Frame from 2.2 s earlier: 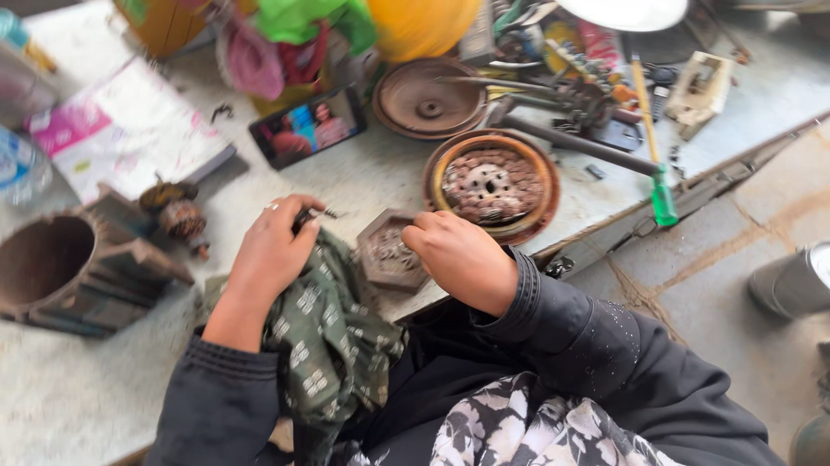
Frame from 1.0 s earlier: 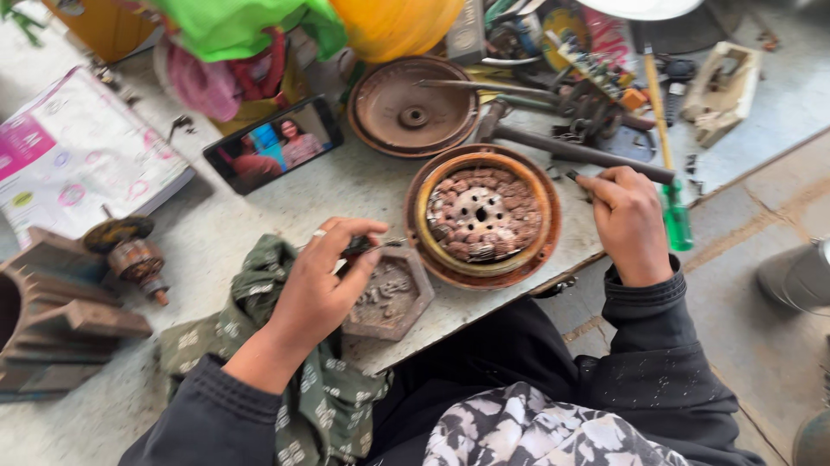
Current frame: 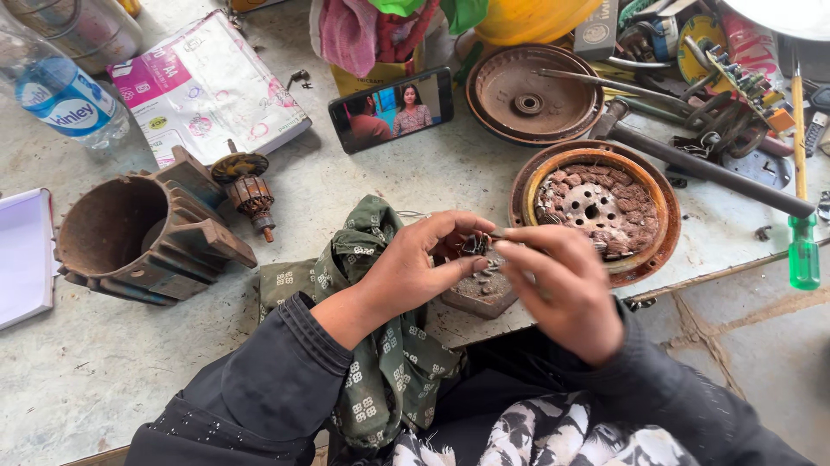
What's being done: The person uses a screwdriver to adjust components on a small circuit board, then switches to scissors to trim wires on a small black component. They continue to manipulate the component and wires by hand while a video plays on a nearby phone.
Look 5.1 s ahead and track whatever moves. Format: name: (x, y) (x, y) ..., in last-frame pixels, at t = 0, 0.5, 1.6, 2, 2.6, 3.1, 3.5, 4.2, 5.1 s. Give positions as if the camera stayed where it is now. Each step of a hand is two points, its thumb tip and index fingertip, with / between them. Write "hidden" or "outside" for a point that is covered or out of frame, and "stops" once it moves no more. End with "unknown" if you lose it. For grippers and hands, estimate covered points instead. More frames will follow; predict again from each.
small black component with wires: (469, 243) (467, 235) (479, 251) (478, 237) (473, 235) (482, 249) (486, 255) (488, 253) (482, 263)
left hand: (481, 266)/(488, 232) (463, 242)/(480, 216) (474, 256)/(484, 237) (473, 260)/(474, 218) (472, 244)/(480, 219) (482, 269)/(485, 235) (484, 275)/(492, 244) (485, 276)/(488, 244) (476, 263)/(474, 251)
right hand: (513, 269)/(506, 247) (524, 246)/(534, 212) (495, 275)/(489, 260) (506, 249)/(512, 227) (503, 267)/(490, 255) (507, 262)/(502, 248) (519, 247)/(508, 235) (531, 249)/(512, 231) (500, 289)/(519, 249)

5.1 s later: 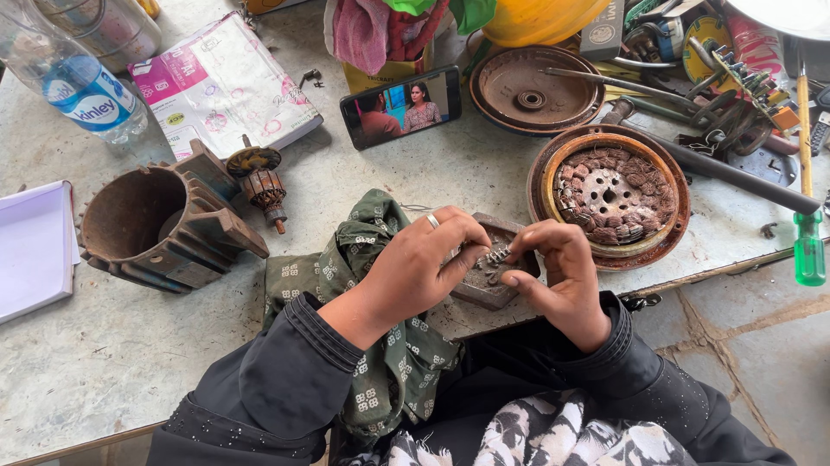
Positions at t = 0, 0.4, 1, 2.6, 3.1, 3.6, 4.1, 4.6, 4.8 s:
small black component with wires: (489, 255) (495, 258) (481, 264) (446, 263) (436, 250) (461, 254) (460, 258) (442, 259) (438, 259)
left hand: (483, 254)/(480, 243) (490, 270)/(493, 256) (501, 290)/(495, 259) (460, 273)/(460, 261) (460, 262)/(457, 249) (482, 265)/(477, 249) (477, 269)/(472, 253) (463, 272)/(458, 257) (455, 271)/(453, 258)
right hand: (506, 281)/(525, 241) (509, 273)/(518, 251) (522, 271)/(530, 252) (485, 278)/(485, 258) (733, 217)/(748, 198) unknown

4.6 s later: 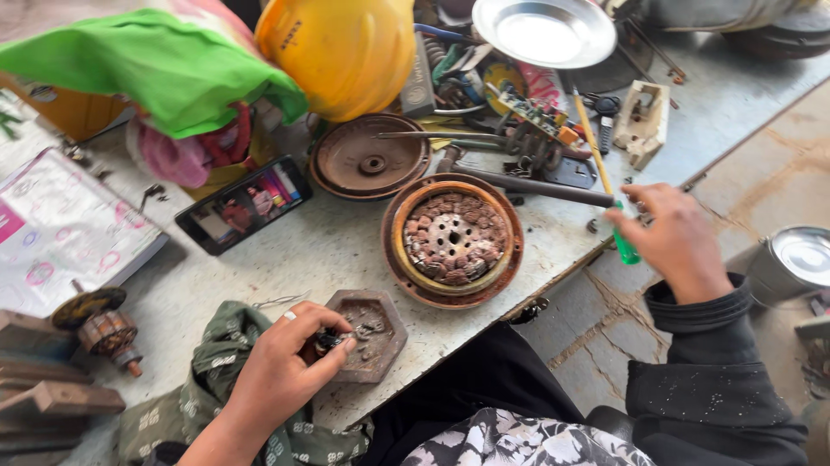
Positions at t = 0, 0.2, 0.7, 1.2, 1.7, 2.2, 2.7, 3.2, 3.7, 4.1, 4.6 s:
small black component with wires: (326, 340) (324, 341) (318, 340) (321, 338) (328, 341) (336, 337) (337, 335) (334, 336) (331, 327) (344, 299) (344, 294)
orange-handled scissors: hidden hidden hidden hidden hidden hidden hidden (586, 101) (693, 48) (464, 253) (392, 330)
green-handled screwdriver: (602, 171) (604, 168) (631, 149) (612, 120) (628, 121) (610, 126) stops
small green circuit board: (538, 118) (538, 118) (538, 118) (538, 118) (538, 118) (538, 118) (538, 118) (541, 121) (526, 135) stops
cream plastic switch box: (641, 122) (641, 122) (641, 122) (641, 122) (656, 98) (647, 97) stops
left hand: (349, 347)/(341, 332) (344, 347)/(339, 334) (339, 347)/(335, 332) (343, 345)/(337, 332) (349, 350)/(341, 337) (357, 343)/(351, 329) (358, 342)/(352, 330) (356, 344)/(349, 330) (357, 333)/(349, 318) (337, 315)/(351, 293) (336, 295)/(361, 301)
right hand: (611, 214)/(626, 191) (605, 232)/(617, 196) (646, 184)/(643, 162) (606, 126)/(603, 112) (593, 107)/(587, 97) (579, 111)/(578, 104) (572, 128)/(568, 109) (616, 68)/(611, 61) (760, 58)/(752, 48) (546, 243)/(539, 229) (447, 334)/(447, 305)

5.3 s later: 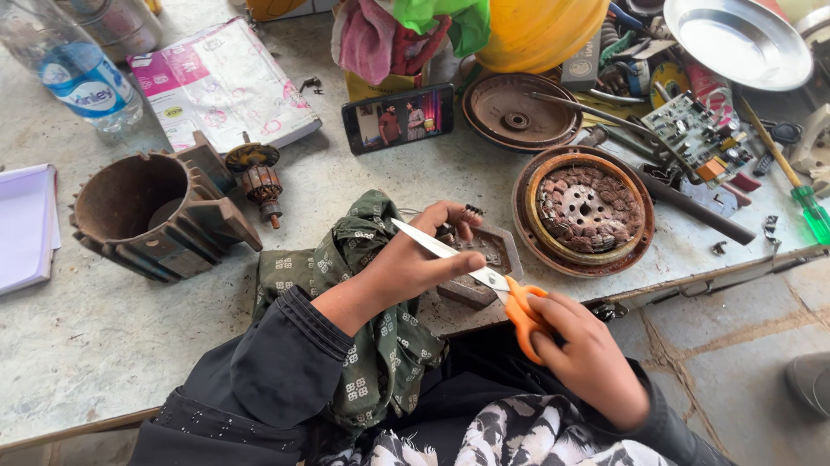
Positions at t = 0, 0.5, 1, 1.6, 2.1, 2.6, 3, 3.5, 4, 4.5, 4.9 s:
small black component with wires: (453, 228) (444, 220) (459, 243) (463, 253) (462, 251) (463, 252) (466, 258) (468, 256) (424, 204) (383, 177) (384, 183)
orange-handled scissors: (495, 283) (555, 325) (541, 318) (526, 310) (526, 310) (525, 311) (524, 309) (523, 310) (528, 242) (460, 226) (577, 192)
left hand: (481, 261)/(479, 226) (464, 234)/(469, 188) (480, 259)/(475, 243) (485, 274)/(481, 254) (482, 271)/(480, 255) (483, 275)/(480, 257) (484, 282)/(485, 264) (484, 275)/(480, 259) (421, 192)/(426, 184) (368, 182)/(376, 163) (375, 182)/(380, 169)
right hand: (533, 334)/(533, 298) (580, 388)/(564, 366) (577, 375)/(552, 364) (585, 349)/(534, 359) (585, 347)/(537, 362) (581, 349)/(537, 366) (581, 347)/(532, 356) (562, 348)/(536, 360) (518, 303)/(537, 280) (488, 282)/(499, 252) (570, 257)/(575, 255)

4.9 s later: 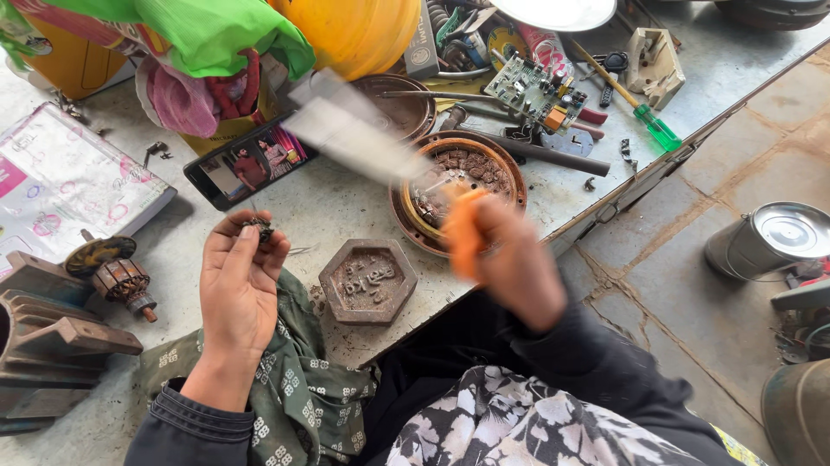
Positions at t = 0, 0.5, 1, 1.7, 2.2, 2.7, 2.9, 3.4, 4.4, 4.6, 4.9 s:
small black component with wires: (258, 229) (296, 235) (341, 254) (343, 242) (346, 243) (363, 252) (367, 260) (371, 267) (341, 245) (355, 251) (369, 268)
orange-handled scissors: (428, 184) (567, 137) (545, 208) (591, 162) (536, 152) (504, 181) stops
left hand: (248, 232)/(250, 217) (307, 247)/(303, 220) (350, 268)/(348, 240) (339, 255)/(343, 226) (330, 240)/(351, 225) (350, 260)/(362, 233) (360, 270)/(366, 236) (371, 280)/(376, 248) (325, 247)/(337, 227) (341, 262)/(350, 239) (363, 279)/(365, 252)
right hand: (457, 240)/(460, 237) (545, 178)/(567, 165) (546, 270)/(544, 234) (599, 211)/(598, 200) (565, 185)/(581, 165) (466, 218)/(459, 203) (390, 265)/(380, 250) (388, 269)/(381, 257) (393, 287)/(393, 278) (376, 294)/(388, 266) (376, 284)/(379, 261)

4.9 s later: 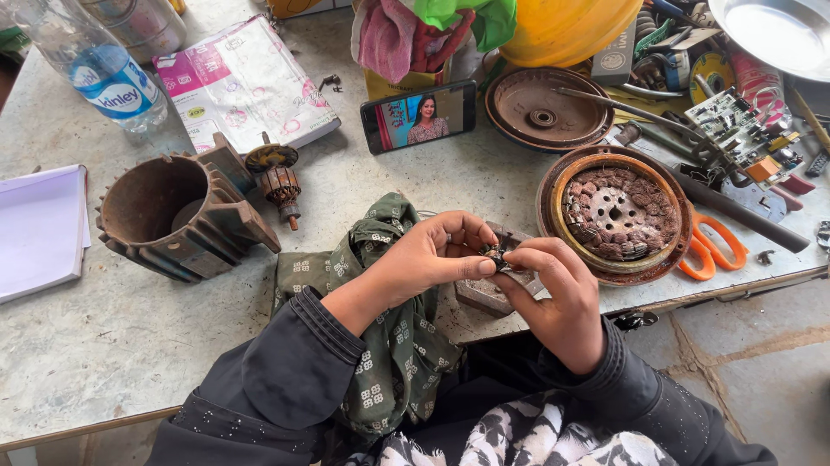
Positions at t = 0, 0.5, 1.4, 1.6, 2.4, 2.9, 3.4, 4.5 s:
small black component with wires: (495, 258) (497, 261) (470, 233) (472, 215) (480, 222) (475, 225) (475, 221) (477, 231)
left hand: (487, 266)/(492, 240) (492, 282)/(502, 245) (479, 237)/(489, 210) (459, 209)/(472, 206) (467, 212)/(484, 205) (460, 203)/(484, 218) (459, 203)/(470, 215) (473, 227)/(477, 220)
right hand: (497, 275)/(512, 254) (515, 272)/(520, 265) (565, 268)/(577, 270) (557, 276)/(575, 260) (556, 280)/(554, 265) (794, 300)/(788, 286) (523, 267)/(526, 251) (487, 252)/(496, 238)

